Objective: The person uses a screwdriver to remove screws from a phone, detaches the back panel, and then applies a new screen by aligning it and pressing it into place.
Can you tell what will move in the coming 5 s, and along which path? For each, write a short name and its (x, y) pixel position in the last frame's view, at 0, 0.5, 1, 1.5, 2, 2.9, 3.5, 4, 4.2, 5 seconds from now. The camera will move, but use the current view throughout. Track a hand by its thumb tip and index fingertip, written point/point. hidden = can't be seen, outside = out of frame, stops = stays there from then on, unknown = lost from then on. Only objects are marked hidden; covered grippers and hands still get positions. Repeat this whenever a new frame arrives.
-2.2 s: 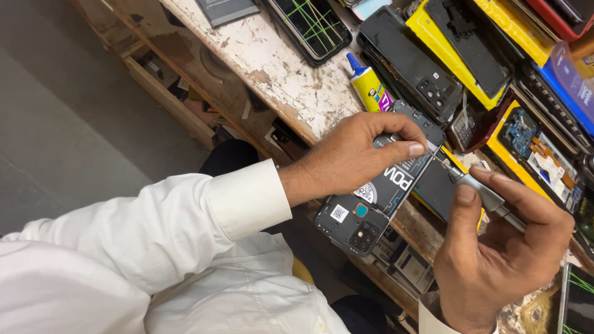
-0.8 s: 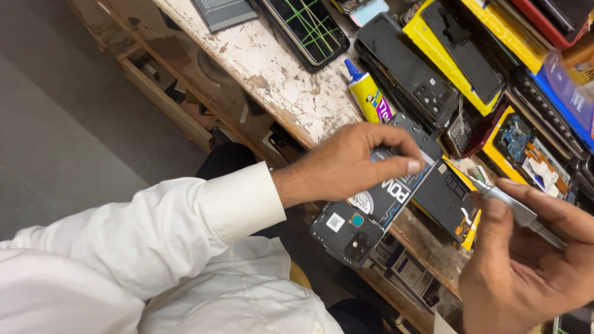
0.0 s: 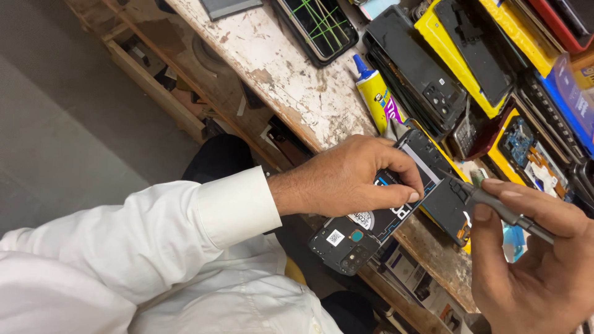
silver precision screwdriver: (497, 206) (499, 196) (487, 190) (480, 172) (487, 174) (483, 158) (484, 153) (487, 147) (526, 201) (483, 209)
left hand: (411, 200)/(412, 194) (412, 205)/(412, 200) (409, 204)/(410, 201) (410, 204)/(410, 199) (413, 205)/(413, 199) (409, 201)/(410, 195) (410, 189)/(414, 184) (411, 174)/(413, 169) (414, 169)/(419, 167) (416, 173)/(421, 171)
right hand: (484, 215)/(513, 212) (482, 203)/(519, 191) (471, 194)/(499, 183) (492, 182)/(504, 169) (481, 179)/(501, 164) (476, 167)/(494, 164) (471, 157)/(487, 151) (456, 151)/(476, 142) (502, 191)/(514, 185) (476, 214)/(498, 212)

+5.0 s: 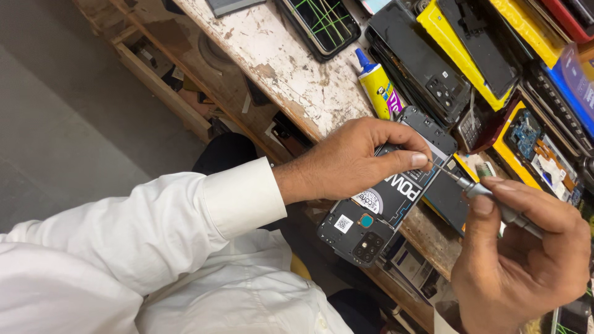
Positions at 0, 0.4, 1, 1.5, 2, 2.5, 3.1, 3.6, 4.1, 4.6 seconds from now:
smartphone with exposed battery: (387, 186) (393, 181) (399, 172) (397, 123) (398, 122) (398, 123) (396, 126) (393, 125) (401, 120) (399, 137)
silver precision screwdriver: (492, 199) (506, 202) (526, 217) (479, 205) (459, 193) (458, 181) (461, 184) (452, 177) (518, 165) (398, 258)
left hand: (423, 165)/(427, 162) (428, 161)/(433, 157) (425, 146)/(446, 128) (389, 130)/(406, 59) (393, 132)/(411, 58) (390, 133)/(412, 58) (389, 133)/(407, 61) (389, 133)/(406, 63) (391, 124)/(402, 54) (390, 143)/(377, 41)
right hand: (485, 204)/(508, 201) (486, 209)/(506, 201) (518, 238)/(535, 226) (469, 210)/(497, 204) (454, 196)/(477, 192) (454, 191)/(464, 168) (458, 188)/(471, 170) (454, 186)/(460, 167) (493, 191)/(515, 175) (403, 220)/(393, 208)

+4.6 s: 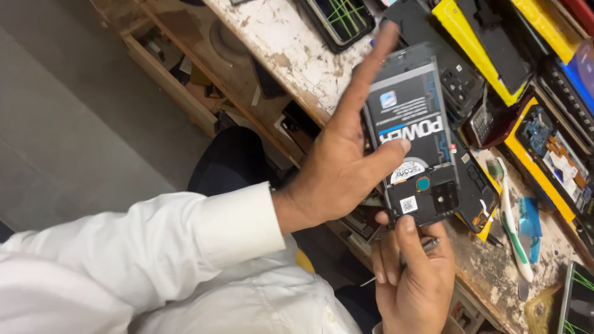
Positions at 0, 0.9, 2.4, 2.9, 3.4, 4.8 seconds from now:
smartphone with exposed battery: (410, 135) (396, 105) (385, 77) (373, 78) (372, 73) (372, 81)
silver precision screwdriver: (405, 261) (561, 297) outside (537, 308) hidden (505, 282)
left hand: (401, 142)/(391, 34) (396, 123)/(401, 89) (384, 86)/(380, 54) (382, 82)/(375, 58) (379, 77)/(369, 58) (379, 85)/(373, 59)
right hand: (411, 221)/(401, 209) outside/(584, 298) (559, 64)/(550, 62) (514, 267)/(516, 268) (509, 291)/(502, 284) (482, 245)/(493, 246)

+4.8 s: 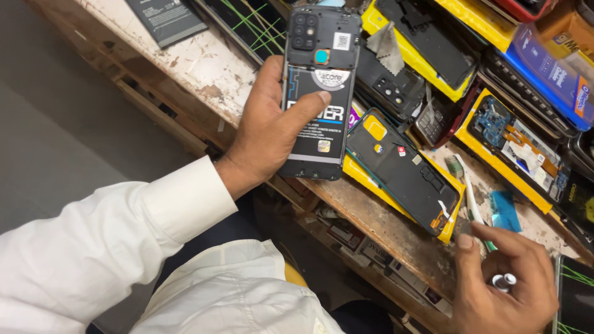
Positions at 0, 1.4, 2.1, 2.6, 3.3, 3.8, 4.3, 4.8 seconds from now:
smartphone with exposed battery: (317, 93) (378, 228) (386, 258) (393, 211) (388, 191) (340, 193) (322, 191) (314, 192)
silver precision screwdriver: (497, 276) (506, 291) (471, 299) (434, 332) (430, 316) (497, 270) (493, 269) hidden
left hand: (322, 96)/(315, 71) (377, 245)/(382, 195) (390, 272)/(401, 236) (398, 216)/(400, 189) (379, 211)/(385, 167) (334, 196)/(345, 160) (318, 190)/(328, 156) (310, 192)/(321, 158)
right hand: (469, 239)/(481, 239) (478, 247)/(500, 222) (438, 255)/(455, 232) (411, 296)/(408, 268) (389, 286)/(401, 257) (484, 262)/(499, 243) (485, 253)/(499, 241) (409, 153)/(413, 142)

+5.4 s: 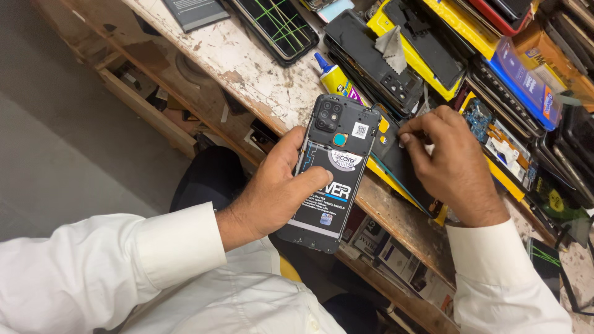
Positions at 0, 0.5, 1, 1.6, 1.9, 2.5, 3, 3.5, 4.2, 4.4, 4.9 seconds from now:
smartphone with exposed battery: (329, 173) (331, 173) (331, 172) (330, 172) (333, 171) (353, 88) (343, 73) (343, 76) (342, 78) (342, 77) (339, 86)
small red and white SIM card: (406, 147) (406, 147) (406, 147) (406, 147) (406, 147) (406, 147) (405, 157) (404, 157) (400, 162) (401, 162) (455, 254)
left hand: (327, 173)/(337, 143) (329, 174)/(339, 145) (328, 174)/(338, 145) (328, 173)/(335, 142) (330, 174)/(338, 144) (347, 102)/(349, 71) (342, 84)/(343, 52) (339, 87)/(343, 56) (338, 88)/(341, 62) stops
right hand: (404, 138)/(406, 132) (399, 145)/(405, 138) (463, 156)/(455, 153) (446, 171)/(440, 156) (428, 175)/(432, 163) (418, 168)/(421, 157) (411, 172)/(417, 162) (408, 168)/(414, 163) (402, 167)/(408, 161) (406, 168)/(413, 162) (467, 256)/(470, 250)

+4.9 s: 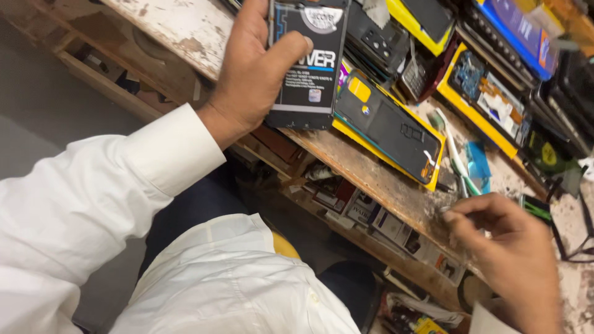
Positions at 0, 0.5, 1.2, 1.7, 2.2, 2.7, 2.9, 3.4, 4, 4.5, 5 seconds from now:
small red and white SIM card: (445, 212) (431, 207) stops
black SIM tray: (412, 133) (412, 133) (412, 133) (411, 137) (414, 136) (446, 156) (449, 212) (445, 215) stops
left hand: (306, 43)/(304, 10) (308, 44)/(307, 15) (305, 45)/(303, 8) (311, 48)/(311, 11) (310, 48)/(310, 11) (304, 44)/(305, 1) (307, 44)/(306, 2) (309, 46)/(309, 8) (308, 41)/outside (309, 49)/outside (308, 51)/outside
right hand: (458, 213)/(461, 207) (441, 216)/(442, 199) (435, 149)/(435, 136) (420, 145)/(424, 138) (425, 140)/(422, 127) (454, 166)/(462, 158) (458, 221)/(463, 212) (438, 188)/(461, 154) (464, 213)/(472, 203) (453, 209)/(463, 204) (482, 157)/(490, 158)

